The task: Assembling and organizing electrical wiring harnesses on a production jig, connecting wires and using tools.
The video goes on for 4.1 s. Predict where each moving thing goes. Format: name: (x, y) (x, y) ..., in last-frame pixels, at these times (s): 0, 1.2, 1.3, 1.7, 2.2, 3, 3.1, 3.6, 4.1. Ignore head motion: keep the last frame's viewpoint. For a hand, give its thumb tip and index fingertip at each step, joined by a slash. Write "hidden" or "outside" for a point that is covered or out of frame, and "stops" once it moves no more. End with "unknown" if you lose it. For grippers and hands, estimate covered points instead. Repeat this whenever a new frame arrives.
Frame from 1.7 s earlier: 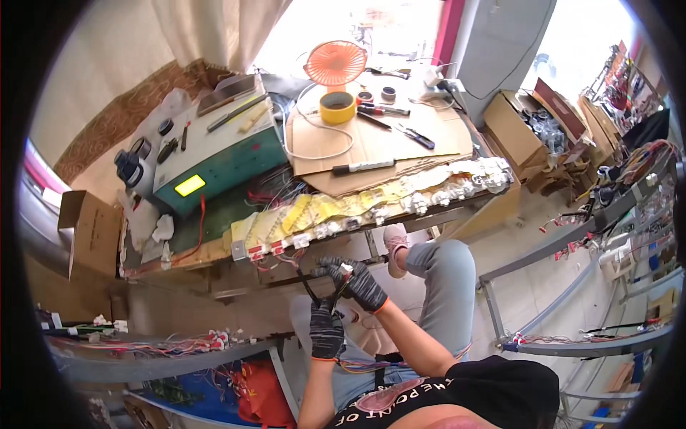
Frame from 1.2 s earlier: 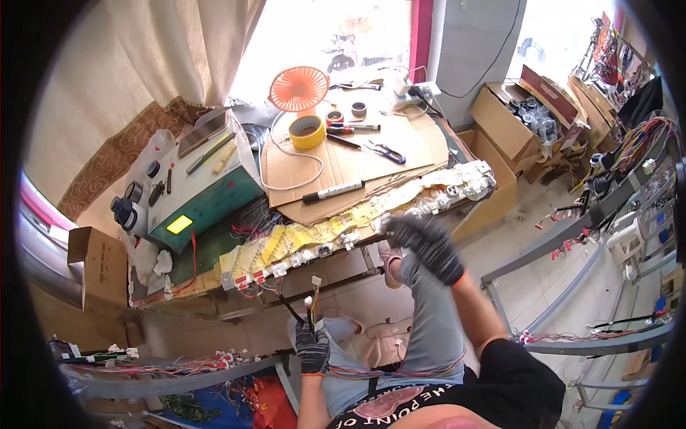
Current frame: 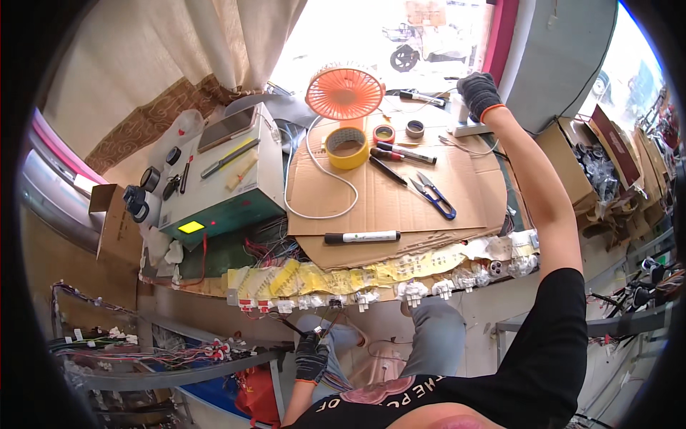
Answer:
small orange desk fan: (345, 95) (345, 95) (345, 95) (345, 95) (345, 95) (346, 152) (352, 157) (355, 160) (350, 163)
left hand: (321, 345)/(318, 333) (321, 352)/(310, 338) (318, 349)/(294, 334) (303, 348)/(266, 334) (331, 117)/(297, 68) (340, 179)/(346, 165) (343, 184)/(349, 175) (353, 192)/(356, 181) (351, 194)/(358, 186)
right hand: (473, 96)/(468, 91) (472, 95)/(467, 85) (471, 92)/(468, 91) (461, 88)/(462, 90) (464, 89)/(457, 84) (386, 144)/(381, 131) (385, 142)/(382, 129) (358, 131)/(349, 133) (357, 136)/(348, 136)

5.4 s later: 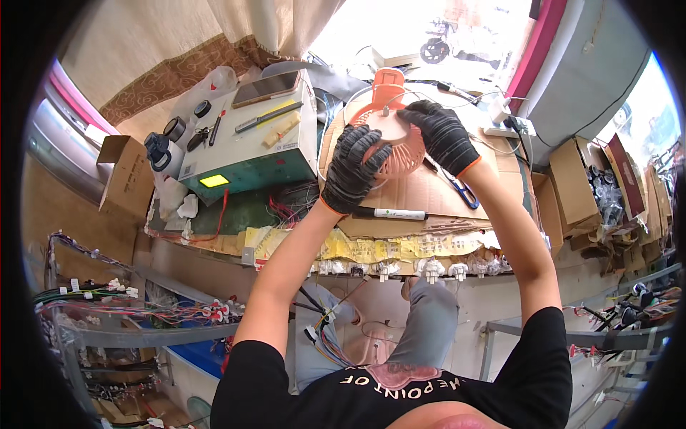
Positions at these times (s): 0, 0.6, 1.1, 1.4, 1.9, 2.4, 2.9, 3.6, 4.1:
small orange desk fan: (388, 133) (389, 108) (378, 77) (371, 76) (374, 77) (405, 120) (391, 128) stops
left hand: (380, 166)/(387, 149) (376, 127)/(376, 98) (377, 70)/(368, 42) (366, 78)/(368, 46) (369, 79)/(371, 45) (384, 129)/(394, 103) (383, 139)/(385, 108) stops
right hand: (419, 124)/(405, 112) (468, 142)/(467, 122) (460, 151)/(460, 138) (455, 154)/(454, 140) (453, 159)/(452, 144) (423, 151)/(443, 105) (425, 155)/(424, 123) (421, 156)/(426, 122) (412, 162)/(429, 114)

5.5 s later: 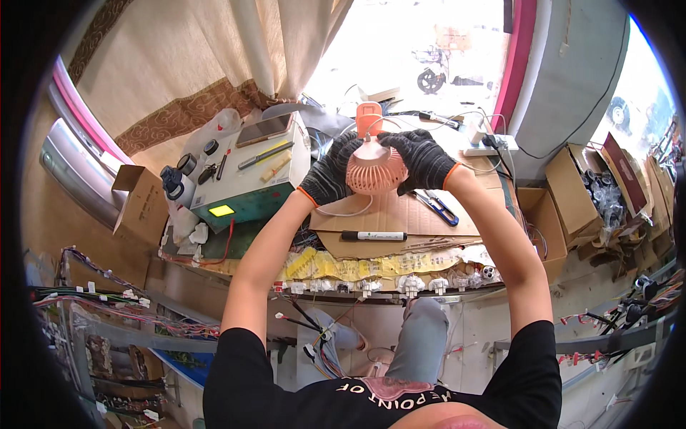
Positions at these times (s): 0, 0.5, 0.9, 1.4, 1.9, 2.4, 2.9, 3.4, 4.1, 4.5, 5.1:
small orange desk fan: (374, 161) (375, 161) (372, 161) (382, 130) (372, 116) (368, 117) (375, 127) stops
multicolored wiring harness with white connectors: (324, 342) (324, 342) (324, 342) (324, 342) (324, 342) (324, 342) (324, 342) (324, 342) (330, 342) (344, 348) (330, 349)
left hand: (367, 174)/(373, 144) (370, 172)/(374, 138) (368, 172)/(372, 141) (365, 148)/(359, 118) (359, 123)/(345, 91) (352, 122)/(353, 88) (348, 125)/(344, 77) (283, 357)/(268, 348) (314, 320)/(312, 313) (330, 298)/(339, 295) (328, 291)/(336, 296)
right hand: (404, 187)/(384, 139) (406, 186)/(383, 138) (403, 183)/(383, 138) (399, 167)/(415, 121) (398, 152)/(403, 139) (397, 160)/(395, 143) (392, 166)/(390, 144) (382, 337)/(375, 331) (345, 313)/(342, 304) (367, 320)/(368, 313) (379, 335)/(378, 330)

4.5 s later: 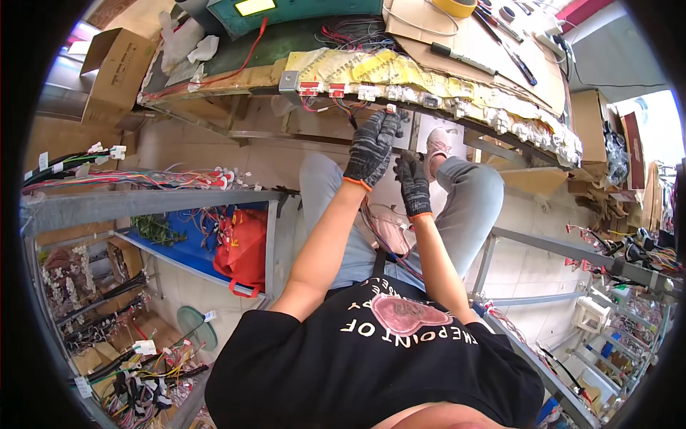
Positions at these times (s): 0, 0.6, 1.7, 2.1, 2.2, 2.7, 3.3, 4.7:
multicolored wiring harness with white connectors: (381, 191) (380, 186) (383, 182) (377, 181) (378, 178) (390, 176) (389, 186) (392, 172)
left hand: (395, 118)/(401, 119) (394, 109)/(398, 119) (390, 108)/(395, 115) (377, 124)/(380, 116) (351, 165)/(345, 154) (356, 191)/(365, 189) (402, 236)/(398, 226) (400, 212)/(408, 206)
right hand: (402, 162)/(402, 155) (409, 183)/(407, 177) (413, 184)/(408, 180) (391, 123)/(390, 116) (381, 121)/(378, 118) (402, 124)/(401, 118) (415, 165)/(417, 141) (418, 116)/(411, 118)

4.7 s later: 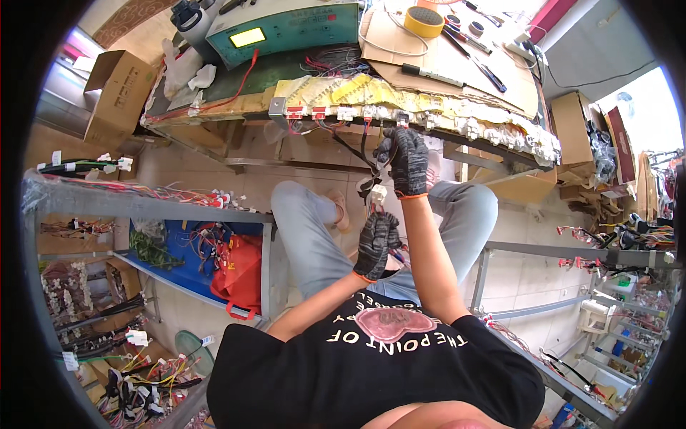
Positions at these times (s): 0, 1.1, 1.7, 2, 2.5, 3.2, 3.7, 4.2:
multicolored wiring harness with white connectors: (374, 188) (379, 173) (388, 170) (382, 168) (378, 184) (384, 189) (393, 187) (430, 234)
left hand: (384, 226)/(391, 220) (378, 184)/(382, 177) (391, 172)/(393, 160) (396, 198)/(392, 180) (437, 241)/(451, 238) (455, 247)/(462, 247) (467, 256)/(467, 255) (437, 258)/(441, 242)
right hand: (393, 132)/(387, 135) (396, 133)/(388, 139) (399, 164)/(398, 155) (408, 145)/(405, 141) (413, 143)/(403, 143) (411, 135)/(403, 138) (422, 128)/(407, 140) (448, 247)/(456, 226)

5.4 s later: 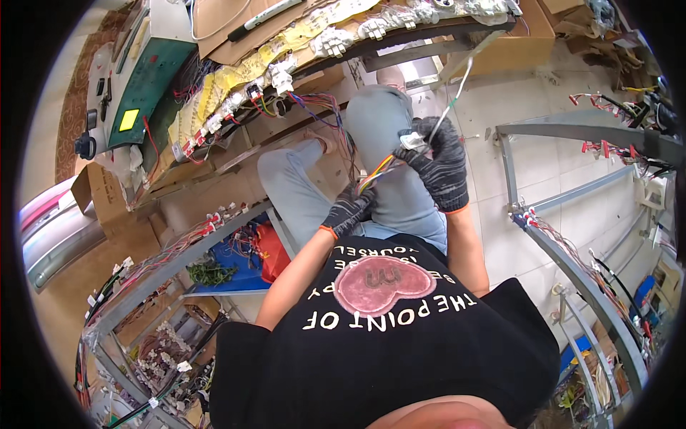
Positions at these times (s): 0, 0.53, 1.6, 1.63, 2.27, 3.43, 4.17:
multicolored wiring harness with white connectors: (359, 177) (367, 137) (380, 110) (379, 109) (379, 111) (354, 142) (333, 118)
left hand: (366, 193)/(365, 183) (349, 109)/(346, 99) (343, 84)/(366, 75) (342, 84)/(366, 75) (345, 87)/(358, 79) (458, 150)/(449, 130) (416, 103)/(423, 85)
right hand: (402, 149)/(414, 129) (383, 69)/(398, 49) (358, 91)/(361, 78) (357, 91)/(360, 79) (359, 86)/(355, 73) (419, 176)/(413, 155) (411, 65)/(421, 50)

